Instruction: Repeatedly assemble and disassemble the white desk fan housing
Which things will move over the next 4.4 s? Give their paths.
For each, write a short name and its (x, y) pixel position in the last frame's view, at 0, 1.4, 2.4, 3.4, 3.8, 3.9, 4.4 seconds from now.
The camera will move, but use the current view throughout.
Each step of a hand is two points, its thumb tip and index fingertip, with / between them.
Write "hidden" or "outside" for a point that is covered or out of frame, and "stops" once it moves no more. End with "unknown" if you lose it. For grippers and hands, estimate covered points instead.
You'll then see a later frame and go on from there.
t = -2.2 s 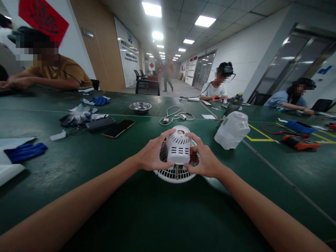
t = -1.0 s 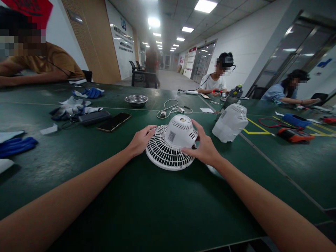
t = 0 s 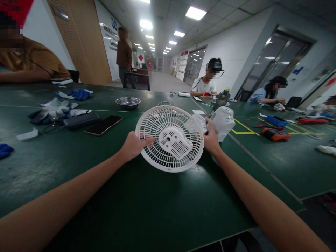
white vented motor cover: (197, 126) (200, 133) hidden hidden hidden hidden hidden
stack of white motor covers: (223, 122) (212, 114) (222, 120) (222, 120) (220, 125) stops
white vented motor cover: hidden hidden hidden hidden (233, 110) (237, 108) (194, 126)
right hand: (196, 131)/(201, 119) (203, 125)/(220, 116) (218, 125)/(233, 118) (224, 123)/(237, 115) (225, 122)/(242, 115) (226, 121)/(246, 113) (192, 133)/(201, 125)

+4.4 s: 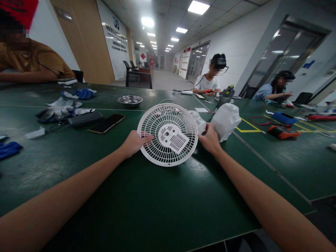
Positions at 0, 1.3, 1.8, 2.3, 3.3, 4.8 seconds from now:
white round fan grille with motor: (168, 134) (170, 132) (162, 149) (163, 150) (162, 152) (161, 161)
white vented motor cover: (197, 123) (191, 127) (191, 127) (191, 127) (172, 132) (171, 138)
left hand: (153, 137)/(152, 138) (139, 122)/(149, 128) (149, 130)/(150, 134) (151, 132)/(151, 135) (150, 132)/(150, 133) (162, 152)/(164, 138)
right hand: (195, 131)/(205, 123) (188, 135)/(192, 124) (177, 152)/(184, 130) (192, 135)/(199, 119) (177, 148)/(185, 121) (177, 154)/(179, 122)

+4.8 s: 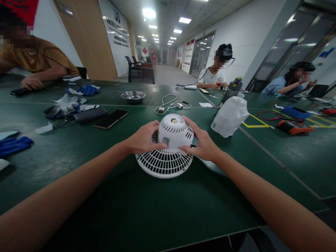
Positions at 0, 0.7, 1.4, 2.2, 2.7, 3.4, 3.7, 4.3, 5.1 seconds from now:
white round fan grille with motor: (165, 156) (170, 152) (170, 153) (168, 145) (168, 145) (168, 145) (168, 145) (168, 145) (177, 129)
white vented motor cover: (175, 132) (173, 132) (173, 132) (178, 131) (178, 131) (178, 131) (178, 131) (178, 130) (188, 116)
left hand: (166, 147)/(168, 133) (168, 153)/(167, 112) (168, 154)/(168, 115) (138, 127)/(141, 131) (140, 130)/(140, 134) (139, 130)/(138, 130) (140, 131)/(137, 129) (146, 132)/(148, 126) (158, 127)/(159, 124)
right hand: (181, 149)/(183, 116) (182, 152)/(182, 119) (182, 153)/(180, 121) (198, 134)/(193, 132) (202, 134)/(201, 140) (206, 138)/(201, 136) (206, 138)/(201, 133) (180, 151)/(188, 117) (199, 123)/(194, 116)

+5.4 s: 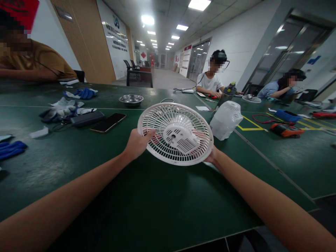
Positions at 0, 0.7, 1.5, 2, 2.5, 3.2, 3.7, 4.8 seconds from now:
white round fan grille with motor: (176, 134) (170, 132) (165, 131) (165, 130) (165, 131) (166, 130) (167, 130) (169, 130)
stack of white motor covers: (226, 120) (226, 120) (224, 116) (230, 102) (217, 111) (231, 116) (226, 119) (226, 119)
white vented motor cover: (186, 133) (203, 124) (204, 129) (204, 129) (204, 129) hidden hidden hidden
white vented motor cover: hidden hidden hidden hidden hidden hidden (231, 102) (183, 134)
left hand: (156, 130)/(156, 132) (153, 131)/(154, 134) (151, 130)/(151, 132) (150, 131)/(151, 132) (150, 131)/(151, 132) (150, 131)/(151, 131) (150, 131)/(150, 131) (149, 128)/(148, 127)
right hand: (192, 130)/(185, 134) (201, 130)/(209, 118) (216, 128)/(229, 122) (218, 117)/(233, 112) (212, 122)/(224, 116) (234, 115)/(247, 112) (225, 117)/(244, 106) (188, 132)/(176, 135)

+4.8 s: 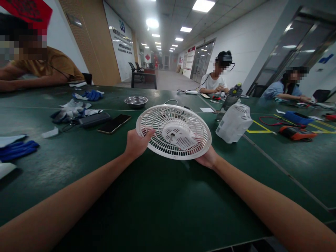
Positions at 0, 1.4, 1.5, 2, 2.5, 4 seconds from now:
white round fan grille with motor: (174, 132) (167, 148) (167, 148) (167, 150) (167, 153) (170, 155)
white vented motor cover: (188, 137) (194, 125) (194, 121) (176, 129) (178, 133) (175, 138)
left hand: (153, 130)/(153, 129) (155, 131)/(156, 133) (155, 131)/(156, 134) (155, 131)/(156, 134) (162, 139)/(165, 129) (174, 161)/(167, 117)
right hand: (193, 135)/(181, 137) (201, 124)/(199, 125) (204, 122)/(198, 125) (180, 144)/(187, 122) (182, 146)/(185, 122) (183, 156)/(182, 124)

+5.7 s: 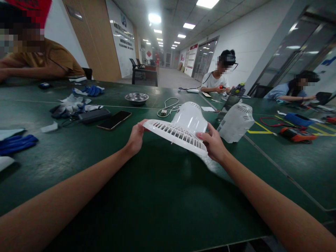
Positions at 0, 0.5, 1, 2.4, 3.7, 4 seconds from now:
white round fan grille with motor: (176, 135) (175, 133) (176, 134) (170, 130) stops
stack of white motor covers: (236, 122) (236, 122) (236, 122) (244, 107) (235, 118) (235, 119)
white vented motor cover: (190, 119) (186, 131) (203, 120) (209, 129) hidden hidden
left hand: (143, 120)/(156, 123) (159, 128)/(158, 128) (160, 131)/(158, 131) (156, 130)/(154, 130) stops
right hand: (196, 133)/(197, 124) (197, 130)/(188, 136) (201, 130)/(210, 116) (231, 117)/(250, 114) (236, 119)/(251, 113) (238, 117)/(256, 110)

